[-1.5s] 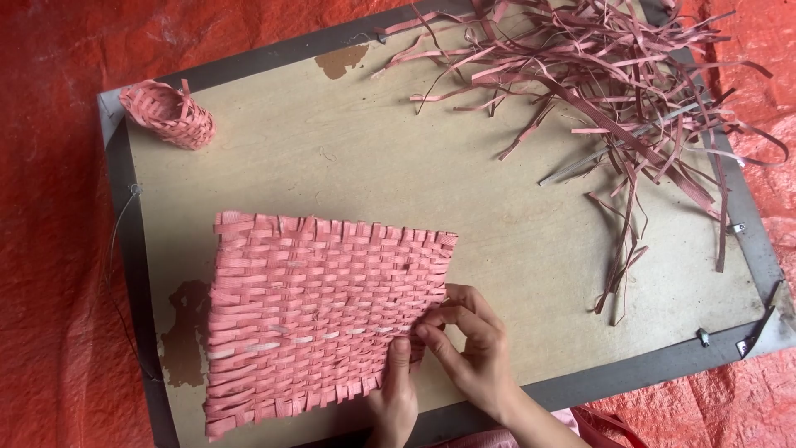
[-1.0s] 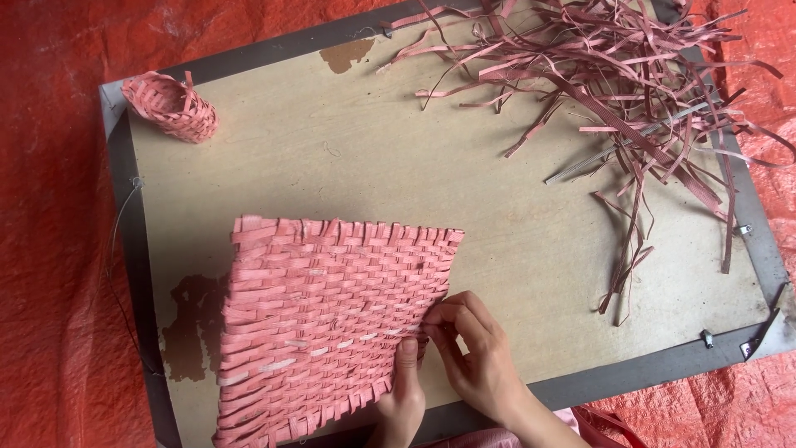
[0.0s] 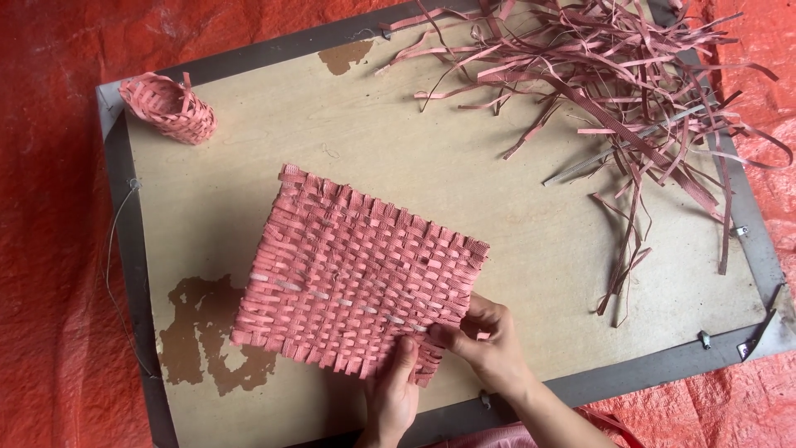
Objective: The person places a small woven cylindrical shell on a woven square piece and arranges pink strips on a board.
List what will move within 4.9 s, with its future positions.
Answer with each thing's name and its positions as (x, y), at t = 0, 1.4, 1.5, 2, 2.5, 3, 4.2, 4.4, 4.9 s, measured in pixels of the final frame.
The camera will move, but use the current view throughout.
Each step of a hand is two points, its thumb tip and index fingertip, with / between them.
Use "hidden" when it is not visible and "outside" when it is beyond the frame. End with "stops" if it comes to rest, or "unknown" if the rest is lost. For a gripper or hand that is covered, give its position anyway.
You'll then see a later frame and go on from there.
pink woven square mat: (358, 276) (346, 270) (344, 274) (343, 303) (335, 297) (339, 310) (347, 308) (339, 293) (359, 296)
left hand: (405, 341)/(417, 319) (404, 333)/(412, 304) (406, 333)/(417, 304) (415, 341)/(408, 312) (411, 343)/(397, 313) (416, 344)/(400, 314) (421, 342)/(413, 312) (416, 340)/(407, 311) (415, 337)/(400, 308)
right hand: (432, 329)/(429, 319) (486, 367)/(468, 357) (473, 347)/(462, 340) (440, 319)/(441, 327) (435, 324)/(434, 318) (449, 318)/(444, 320) (445, 316)/(443, 322) (443, 315)/(441, 321) (448, 313)/(447, 319)

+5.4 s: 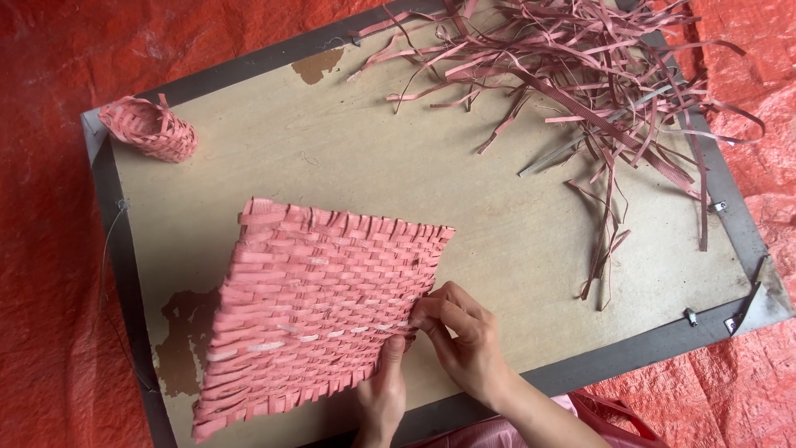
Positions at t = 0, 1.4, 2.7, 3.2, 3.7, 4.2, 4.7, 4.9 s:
pink woven square mat: (323, 307) (341, 278) (342, 284) (339, 277) (336, 273) (340, 270) stops
left hand: (396, 338)/(385, 309) (411, 341)/(418, 326) (405, 341)/(394, 313) (400, 341)/(392, 320) (392, 340)/(384, 313) stops
right hand: (414, 316)/(414, 318) (424, 311)/(423, 319) (427, 317)/(424, 322) (412, 331)/(405, 319) (408, 329)/(396, 316) (399, 328)/(386, 315) (409, 313)/(398, 314) (400, 326)/(374, 306)

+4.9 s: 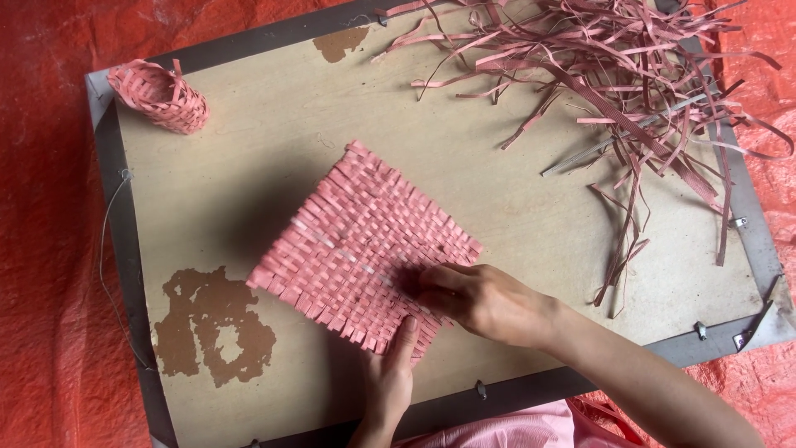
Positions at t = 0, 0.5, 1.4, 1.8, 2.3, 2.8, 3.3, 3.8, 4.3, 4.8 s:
pink woven square mat: (364, 253) (375, 254) (345, 257) (346, 263) (357, 267) (356, 271) (349, 279) (343, 295) (342, 284) (345, 286)
left hand: (412, 321)/(398, 292) (410, 319)/(407, 294) (406, 323)/(397, 298) (387, 330)/(389, 293) (386, 327)/(380, 303) (386, 323)/(380, 299) (386, 330)/(390, 296) (379, 327)/(399, 321) (379, 321)/(383, 306) (384, 326)/(392, 310)
right hand: (425, 309)/(400, 286) (414, 291)/(379, 274) (405, 300)/(408, 309) (412, 300)/(425, 313) (409, 301)/(433, 308) (419, 299)/(432, 312) (419, 292)/(424, 297) (412, 293)/(420, 306) (419, 295)/(420, 300) (426, 296)/(429, 298)

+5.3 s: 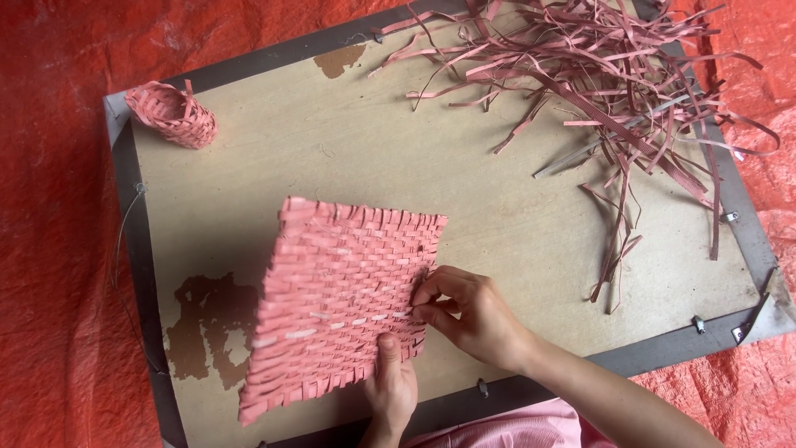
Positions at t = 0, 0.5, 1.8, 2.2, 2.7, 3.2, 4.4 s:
pink woven square mat: (343, 301) (342, 284) (340, 286) (345, 287) (340, 290) (350, 284) (362, 265)
left hand: (387, 341)/(406, 362) (381, 337)/(390, 328) (365, 336)/(385, 291) (374, 337)/(369, 295) (375, 337)/(402, 337) (384, 335)/(376, 304) (385, 317)/(388, 294)
right hand: (420, 310)/(420, 310) (413, 308)/(424, 306) (407, 314)/(416, 311) (411, 312)/(415, 313) (406, 311)/(409, 309) (416, 310)/(415, 315) (427, 286)/(428, 292)

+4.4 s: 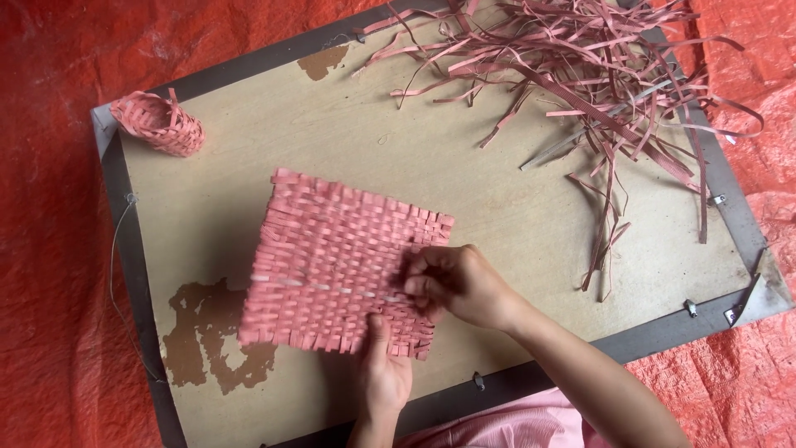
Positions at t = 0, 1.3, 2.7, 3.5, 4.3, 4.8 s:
pink woven square mat: (347, 266) (335, 284) (329, 308) (336, 308) (329, 311) (342, 290)
left hand: (373, 318)/(377, 294) (367, 333)/(350, 296) (378, 339)/(362, 313) (384, 346)/(372, 325) (364, 338)/(378, 304) (373, 330)/(387, 300)
right hand: (411, 284)/(412, 291) (427, 315)/(440, 315) (395, 318)/(396, 311) (397, 321)/(404, 320) (388, 324)/(393, 329) (396, 317)/(408, 306)

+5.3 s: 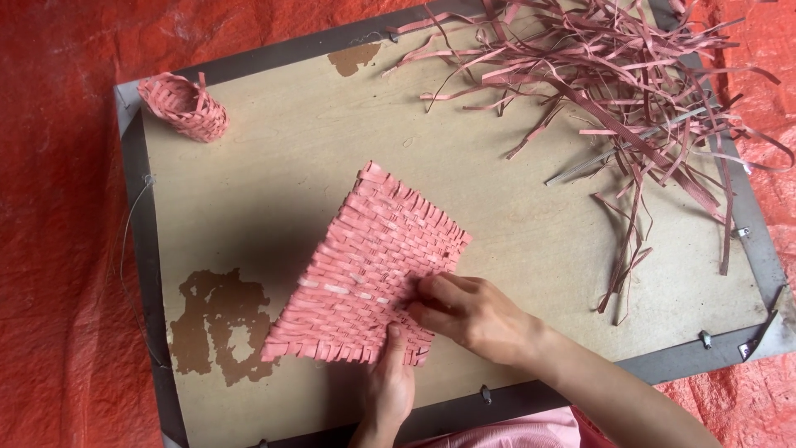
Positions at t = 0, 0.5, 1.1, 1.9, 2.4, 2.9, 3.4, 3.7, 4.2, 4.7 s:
pink woven square mat: (368, 271) (371, 261) (399, 257) (395, 252) (393, 253) (397, 267) (399, 271) (405, 267) (390, 286) (381, 294)
left hand: (391, 326)/(396, 311) (402, 320)/(386, 302) (391, 329)/(351, 298) (430, 354)/(450, 330) (422, 357)/(444, 328) (430, 369)/(443, 334) (423, 366)/(411, 334) (363, 324)/(338, 296) (385, 324)/(375, 274) (392, 352)/(330, 318)
right hand: (417, 315)/(403, 303) (411, 292)/(389, 292) (412, 264)/(407, 272) (414, 277)/(407, 285) (403, 280)/(396, 278) (410, 278)/(413, 287) (407, 300)/(398, 291) (415, 291)/(411, 285) (414, 319)/(413, 313) (444, 334)/(442, 337)

